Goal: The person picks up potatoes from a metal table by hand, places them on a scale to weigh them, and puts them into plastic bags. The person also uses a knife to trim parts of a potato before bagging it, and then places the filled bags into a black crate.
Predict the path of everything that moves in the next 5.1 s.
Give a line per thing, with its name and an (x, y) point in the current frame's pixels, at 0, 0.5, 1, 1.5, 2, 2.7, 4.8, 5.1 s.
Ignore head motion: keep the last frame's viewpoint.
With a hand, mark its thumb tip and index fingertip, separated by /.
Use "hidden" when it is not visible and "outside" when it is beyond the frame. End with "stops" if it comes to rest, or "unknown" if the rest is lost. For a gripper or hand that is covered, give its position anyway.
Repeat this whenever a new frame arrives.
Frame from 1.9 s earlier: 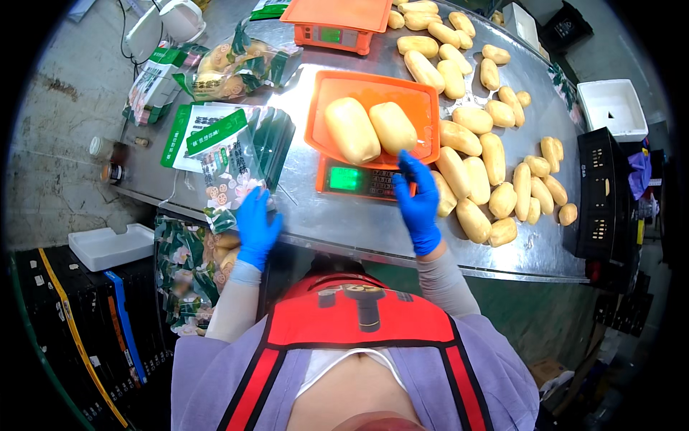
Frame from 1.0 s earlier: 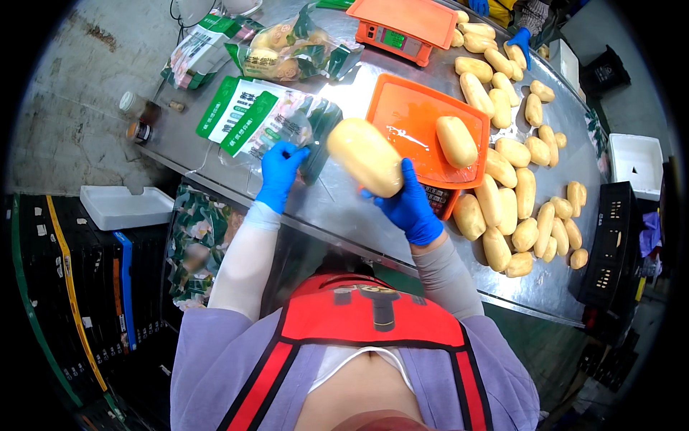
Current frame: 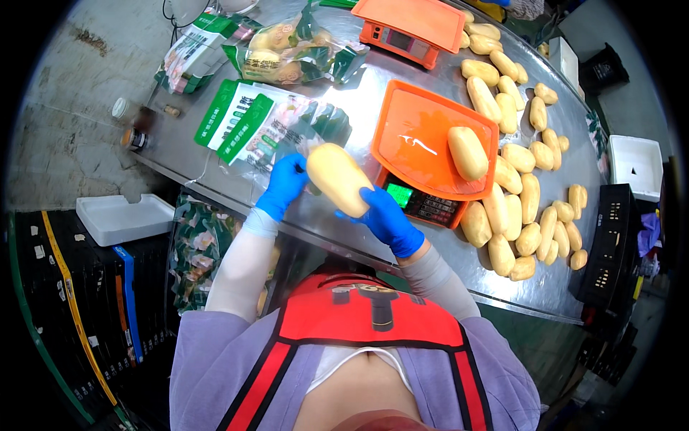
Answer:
large thick pale potato: (340, 180) (337, 188) (336, 203) (326, 159) (319, 149) (291, 151) (289, 141) (289, 141)
medium oval pale potato: (467, 153) (467, 153) (467, 153) (467, 153) (467, 153) (467, 153) (447, 185) (352, 221)
green and clear printed plastic bag: (271, 140) (270, 160) (289, 151) (338, 166) (312, 164) (292, 162) (307, 165) (308, 166)
left hand: (314, 168)/(309, 166) (308, 165)/(307, 159) (339, 175)/(333, 173) (366, 204)/(358, 186) (293, 189)/(294, 190) (299, 190)/(306, 191) (311, 203)/(317, 204) (309, 210)/(315, 209)
right hand: (364, 186)/(345, 180) (343, 208)/(348, 183) (337, 216)/(343, 185) (355, 195)/(336, 178) (331, 177)/(323, 164) (315, 164)/(300, 167) (453, 195)/(454, 174) (368, 207)/(346, 204)

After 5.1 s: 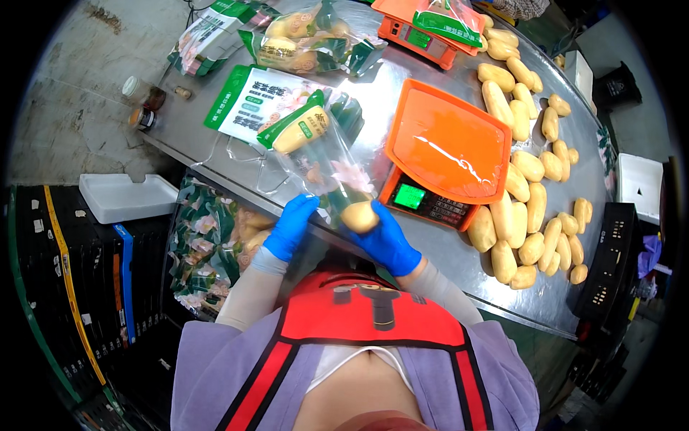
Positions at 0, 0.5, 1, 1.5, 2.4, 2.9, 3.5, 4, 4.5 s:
large thick pale potato: (299, 130) (299, 130) (285, 122) (172, 196) (233, 314) hidden hidden hidden hidden
medium oval pale potato: (358, 214) (330, 161) (302, 138) (166, 208) (234, 323) hidden hidden hidden hidden
green and clear printed plastic bag: (317, 156) (317, 152) (302, 137) (157, 208) (228, 312) (228, 316) hidden hidden hidden
left hand: (314, 201)/(321, 200) (315, 203)/(320, 205) (295, 167)/(303, 165) (131, 263)/(136, 226) (204, 324)/(206, 320) (190, 306)/(198, 300) (319, 208)/(314, 189) (377, 215)/(374, 189) (341, 199)/(337, 176)
right hand: (375, 202)/(352, 197) (333, 182)/(328, 173) (316, 170)/(310, 161) (340, 229)/(339, 215) (348, 244)/(338, 227) (343, 244)/(336, 230) (415, 240)/(412, 231) (502, 268)/(504, 261) (502, 232)/(527, 221)

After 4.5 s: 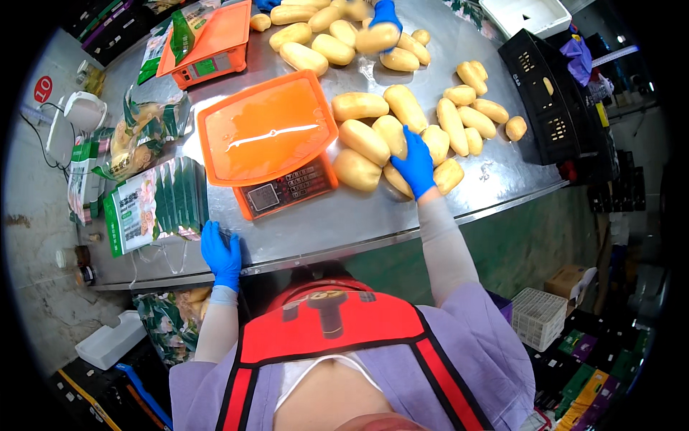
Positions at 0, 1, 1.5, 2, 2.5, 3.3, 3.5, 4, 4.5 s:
wide blocky pale potato: (392, 136) (416, 139) (278, 115) (265, 124) stops
long tapered pale potato: (398, 180) (398, 180) (398, 180) (398, 180) (398, 180) (406, 169) (387, 170) (318, 132) (303, 104)
right hand: (392, 155)/(408, 126) (417, 157)/(400, 131) (276, 139)/(298, 99) (379, 137)/(398, 119) (449, 182)/(456, 179) (399, 180)/(413, 152) (393, 171)/(399, 147) (324, 119)/(327, 103) (275, 153)/(267, 132)

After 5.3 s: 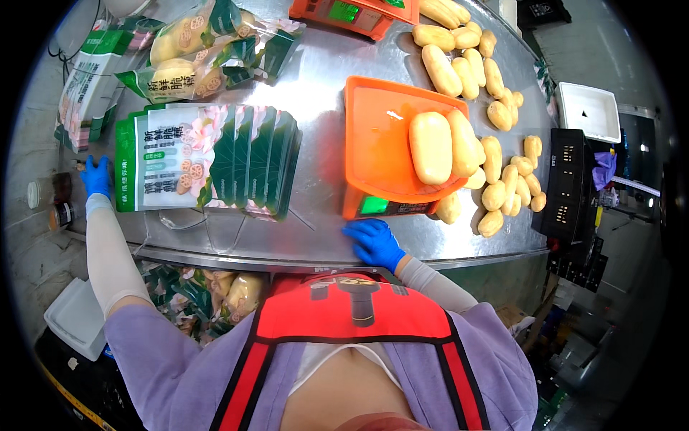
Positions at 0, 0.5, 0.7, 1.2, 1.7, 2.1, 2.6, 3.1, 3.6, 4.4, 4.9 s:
long tapered pale potato: (462, 143) (462, 143) (462, 143) (462, 143) (462, 143) (453, 124) (469, 134) (467, 260) (476, 256) (485, 246) (486, 243)
knife with wooden handle: (80, 165) (81, 175) (77, 195) (147, 316) (511, 252) (501, 241) (502, 240) (497, 263) (492, 267) (489, 252) (488, 251)
left hand: (103, 157)/(89, 155) (104, 169)/(97, 170) (89, 191)/(84, 189) (138, 265)/(107, 255) (454, 254)/(479, 243) (462, 142)/(442, 111) (469, 159)/(466, 115) (473, 272)/(471, 240) (472, 278)/(480, 240) (488, 262)/(486, 226) (480, 262)/(494, 224)
right hand: (358, 245)/(347, 231) (360, 244)/(349, 230) (357, 244)/(347, 229) (355, 250)/(344, 232) (475, 215)/(458, 196) (477, 234)/(470, 223) (473, 250)/(473, 239) (479, 265)/(486, 258) (479, 268)/(487, 263) (468, 257)/(465, 250) (469, 257)/(467, 247)

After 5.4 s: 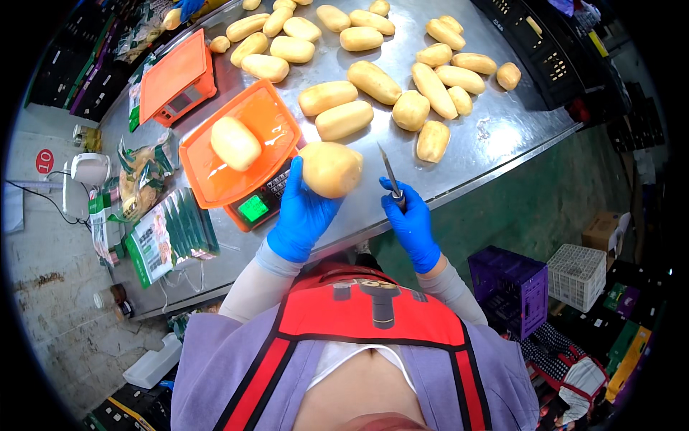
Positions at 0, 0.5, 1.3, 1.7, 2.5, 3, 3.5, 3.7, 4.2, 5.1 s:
wide blocky pale potato: (235, 143) (235, 143) (235, 143) (235, 143) (235, 143) (235, 143) (235, 143) (235, 143) (212, 158) (205, 176)
long tapered pale potato: (329, 170) (324, 188) (351, 216) (356, 213) (324, 173) (264, 110) stops
knife with wooden handle: (392, 179) (392, 152) stops
green and clear printed plastic bag: (159, 244) (159, 244) (159, 244) (159, 244) (159, 244) (159, 244) (159, 244) (159, 244) (163, 243) (176, 238)
left hand: (293, 159)/(324, 148) (313, 182)/(308, 162) (291, 179)/(342, 175) (299, 181)/(343, 175) (244, 214)/(261, 197) (217, 267)/(218, 256) (197, 254)/(195, 248) (204, 236)/(190, 234) (211, 241)/(203, 239) (204, 245)/(204, 250)
right hand: (384, 199)/(385, 185) (384, 189)/(395, 156) (342, 252)/(364, 192) (349, 243)/(374, 191) (326, 190)/(329, 158) (263, 124)/(268, 88) (289, 121)/(293, 94) (249, 147)/(244, 110) (234, 173)/(212, 145) (220, 187)/(223, 156)

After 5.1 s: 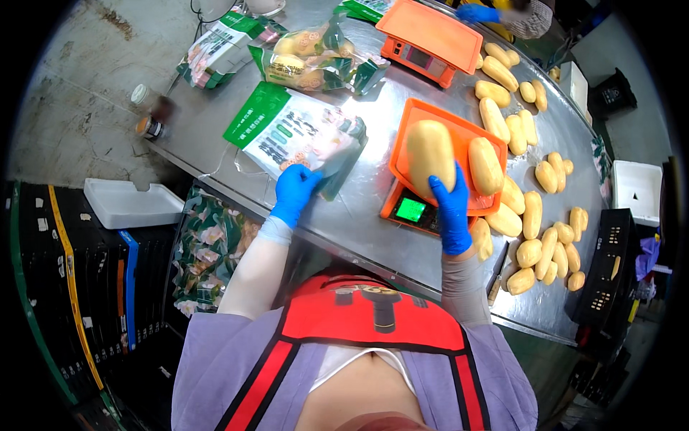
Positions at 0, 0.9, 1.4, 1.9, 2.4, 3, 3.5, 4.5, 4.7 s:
wide blocky pale potato: (431, 158) (332, 160) (322, 154) (300, 143) (296, 137) (296, 137) (296, 137) (296, 137) (286, 134)
long tapered pale potato: (484, 166) (484, 166) (484, 166) (484, 166) (484, 166) (485, 159) (363, 218) (317, 160) (299, 146)
green and clear printed plastic bag: (293, 138) (312, 155) (320, 158) (319, 166) (313, 160) (314, 158) (311, 160) (317, 154) (300, 142)
left hand: (318, 175)/(310, 178) (349, 196)/(347, 191) (308, 196)/(313, 197) (330, 206)/(335, 208) (319, 201)/(323, 203) (320, 203)/(329, 207) (325, 211)/(333, 210) (325, 212)/(331, 215) (299, 174)/(307, 172)
right hand: (428, 178)/(442, 156) (347, 180)/(338, 174) (320, 167)/(309, 158) (320, 159)/(311, 153) (334, 197)/(329, 190) (475, 172)/(496, 151) (369, 229)/(360, 216) (317, 177)/(315, 170) (327, 189)/(321, 167)

